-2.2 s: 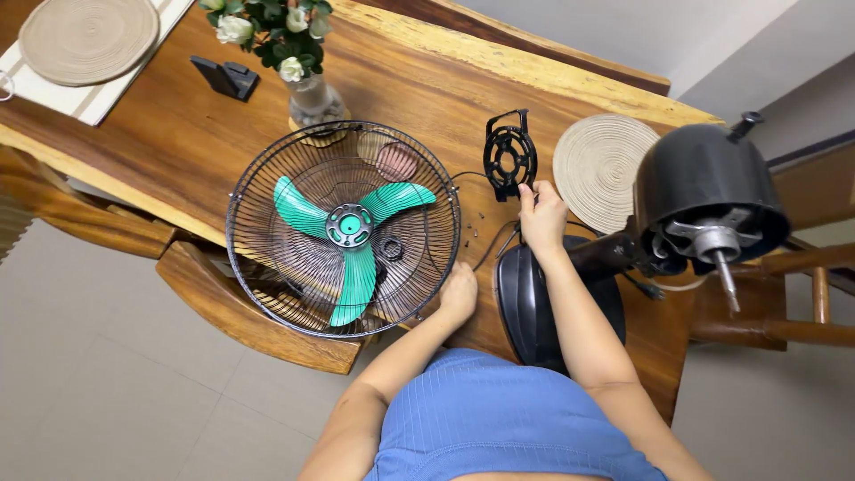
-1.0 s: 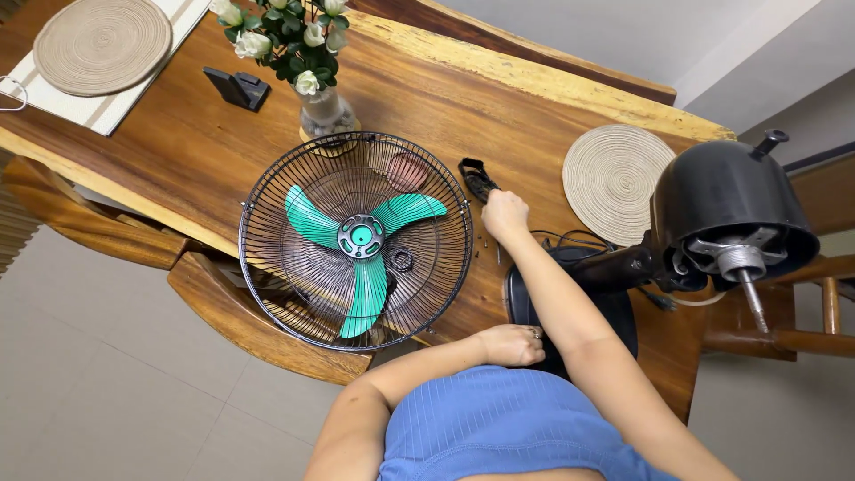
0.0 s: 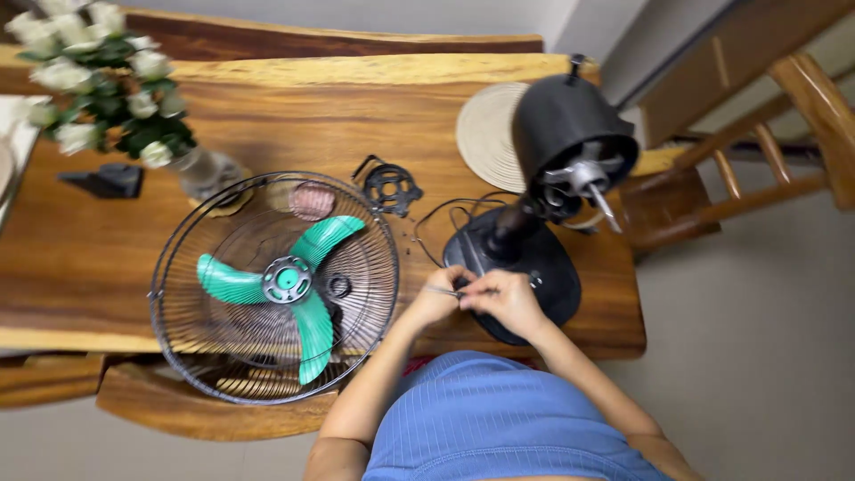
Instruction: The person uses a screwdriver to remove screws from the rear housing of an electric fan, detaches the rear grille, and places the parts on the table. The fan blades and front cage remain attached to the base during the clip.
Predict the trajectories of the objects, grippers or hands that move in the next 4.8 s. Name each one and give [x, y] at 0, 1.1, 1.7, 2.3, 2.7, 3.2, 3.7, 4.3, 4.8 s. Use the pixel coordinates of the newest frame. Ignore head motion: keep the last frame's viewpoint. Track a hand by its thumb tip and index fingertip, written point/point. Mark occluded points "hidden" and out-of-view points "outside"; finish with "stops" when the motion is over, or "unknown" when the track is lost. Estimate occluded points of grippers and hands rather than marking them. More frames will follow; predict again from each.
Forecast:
black-handled screwdriver: [453, 291] [584, 234] hidden hidden hidden hidden hidden hidden hidden
black fan body with motor and base: [550, 187] [540, 200] [549, 187] [560, 184] [532, 193] [503, 234] [509, 236] [538, 210] [543, 216]
black power cord with plug: [448, 207] [448, 207] [465, 204] [476, 228] [477, 277] [510, 322] [473, 285] [460, 173] [514, 140]
left hand: [472, 298]/[472, 284] [445, 232]/[426, 189] [449, 209]/[450, 203] [480, 225]/[476, 226] [468, 251]/[462, 249] [486, 245]/[478, 234] [453, 214]/[436, 192] [508, 210]/[506, 167] [534, 175]/[535, 169]
right hand: [464, 302]/[464, 290] [506, 213]/[542, 201] [517, 207]/[538, 198] [555, 221]/[570, 189] [539, 231]/[541, 186] [503, 267]/[503, 222] [519, 263]/[520, 231] [545, 244]/[553, 180] [565, 187]/[552, 163]

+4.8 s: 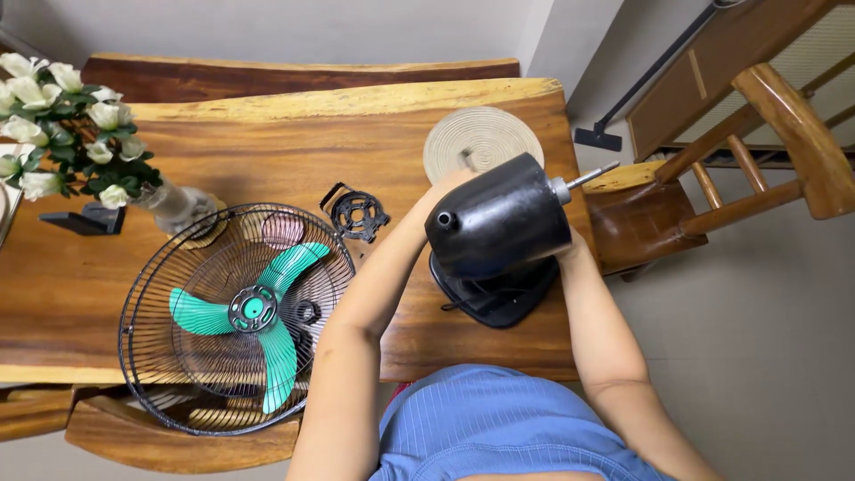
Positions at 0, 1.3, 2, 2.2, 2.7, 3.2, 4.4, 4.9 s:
black fan body with motor and base: [497, 234] [503, 229] [518, 216] [518, 212] [517, 218] [517, 243] [521, 227] [516, 230]
black power cord with plug: [466, 160] [421, 205] stops
left hand: [496, 192]/[499, 186] [492, 271]/[470, 177] [516, 258]/[487, 162] [524, 243]/[492, 152] [537, 260]/[484, 160] [496, 309]/[498, 198] [545, 258]/[545, 146] [541, 180]/[561, 141]
right hand: [521, 204]/[509, 181] [488, 241]/[513, 213] [481, 254]/[510, 226] [478, 261]/[509, 235] [482, 250]/[501, 222] [495, 262]/[514, 217] [502, 267]/[518, 234] [545, 303]/[537, 275]

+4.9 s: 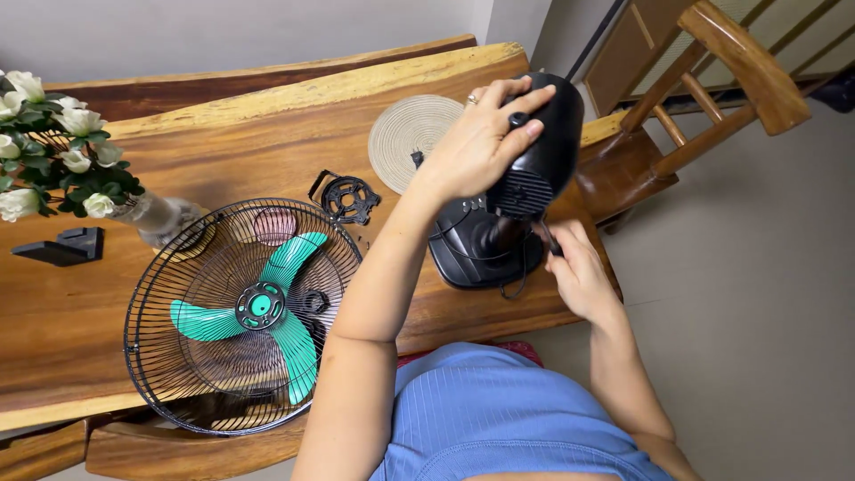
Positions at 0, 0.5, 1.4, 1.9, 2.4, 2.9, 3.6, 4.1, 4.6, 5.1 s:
black-handled screwdriver: [549, 239] [536, 259] [533, 261] [531, 271] [530, 260] [534, 265] [531, 258] [527, 246] [550, 252] [548, 259]
black fan body with motor and base: [518, 183] [517, 176] [524, 154] [526, 158] [525, 160] [528, 161] [528, 165] [524, 160] stops
left hand: [536, 129]/[549, 89] [539, 149]/[549, 102] [547, 152]/[560, 101] [552, 147]/[562, 100] [552, 141]/[562, 97] [556, 140]/[566, 98] [556, 142]/[567, 100] [554, 141]/[561, 102] [553, 134]/[558, 96] [556, 132]/[563, 96]
right hand: [552, 257]/[540, 232] [541, 290]/[530, 269] [513, 276]/[530, 252] [510, 277]/[529, 270] [512, 262]/[528, 257] [511, 266]/[540, 263] [507, 259]/[537, 257] [515, 267]/[522, 250] [530, 286]/[564, 277] [530, 285]/[555, 286]

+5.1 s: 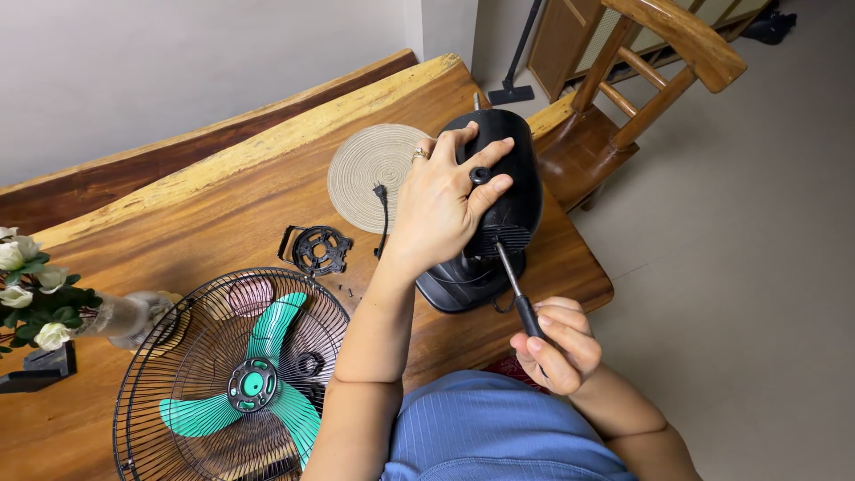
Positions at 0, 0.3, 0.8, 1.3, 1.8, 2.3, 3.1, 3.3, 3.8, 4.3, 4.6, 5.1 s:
black-handled screwdriver: [525, 309] [521, 307] [516, 306] [513, 299] [524, 307] [513, 311] [510, 325] [506, 325] [506, 323] [509, 328] [511, 331] [502, 334]
left hand: [507, 182]/[507, 141] [508, 181]/[507, 142] [508, 182]/[506, 142] [508, 183]/[507, 145] [505, 187]/[503, 150] [505, 194]/[505, 152] [504, 297]/[492, 290] [501, 296]/[496, 289] [506, 294]/[502, 284] [505, 281]/[500, 280] [511, 275]/[494, 284] [503, 285]/[501, 275]
right hand: [512, 338]/[536, 339] [507, 335]/[531, 339] [500, 331]/[521, 335] [506, 328]/[510, 334] [512, 345]/[543, 353] [508, 356]/[510, 369] [500, 377]/[508, 399] [494, 375]/[500, 398] [485, 367]/[501, 394] [494, 377]/[501, 393] [501, 378]/[511, 402] [482, 383]/[486, 410]

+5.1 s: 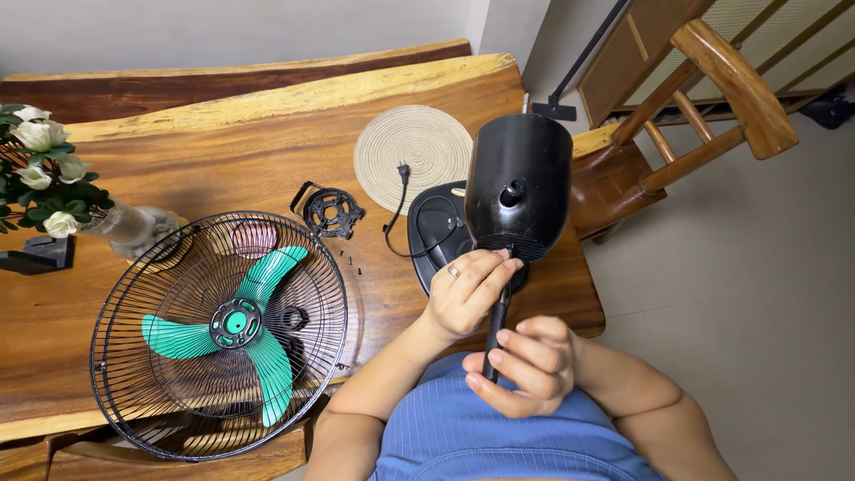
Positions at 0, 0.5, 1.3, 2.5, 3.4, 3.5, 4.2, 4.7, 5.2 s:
left hand: [509, 271]/[511, 259] [519, 256]/[505, 256] [514, 251]/[500, 248] [511, 251]/[496, 247] [512, 251]/[498, 248] [509, 252]/[499, 249] [508, 249]/[498, 248] [506, 252]/[495, 250] [509, 256]/[499, 255]
right hand: [468, 358]/[467, 381] [478, 361]/[480, 383] [469, 356]/[464, 383] [469, 364]/[456, 386] [466, 361]/[453, 389] [472, 379]/[459, 389] [464, 353]/[458, 386] [473, 387]/[454, 391] [463, 380]/[455, 398]

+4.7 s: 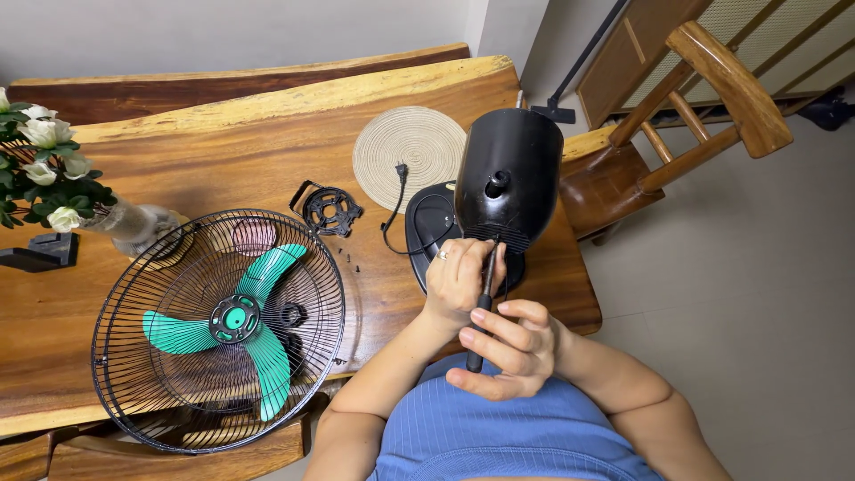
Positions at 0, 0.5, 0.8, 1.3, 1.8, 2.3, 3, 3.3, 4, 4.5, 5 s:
black-handled screwdriver: [484, 306] [486, 309] [487, 309] [490, 310] [486, 313] [486, 314] [503, 316] stops
left hand: [500, 242]/[488, 240] [503, 247]/[492, 245] [500, 248]/[492, 246] [500, 247]/[489, 245] [505, 247]/[493, 249] [507, 248]/[495, 249] [505, 251]/[498, 250] [505, 252]/[495, 252] [509, 252]/[498, 252] [510, 255]/[501, 250] [509, 262]/[504, 254]
right hand: [466, 373]/[447, 376] [457, 367]/[448, 383] [458, 377]/[458, 386] [465, 375]/[463, 383] [468, 368]/[451, 382] [451, 340]/[452, 383] [483, 349]/[488, 390] [479, 348]/[479, 396] [476, 348]/[473, 401] [484, 348]/[478, 398] [485, 350]/[482, 395]

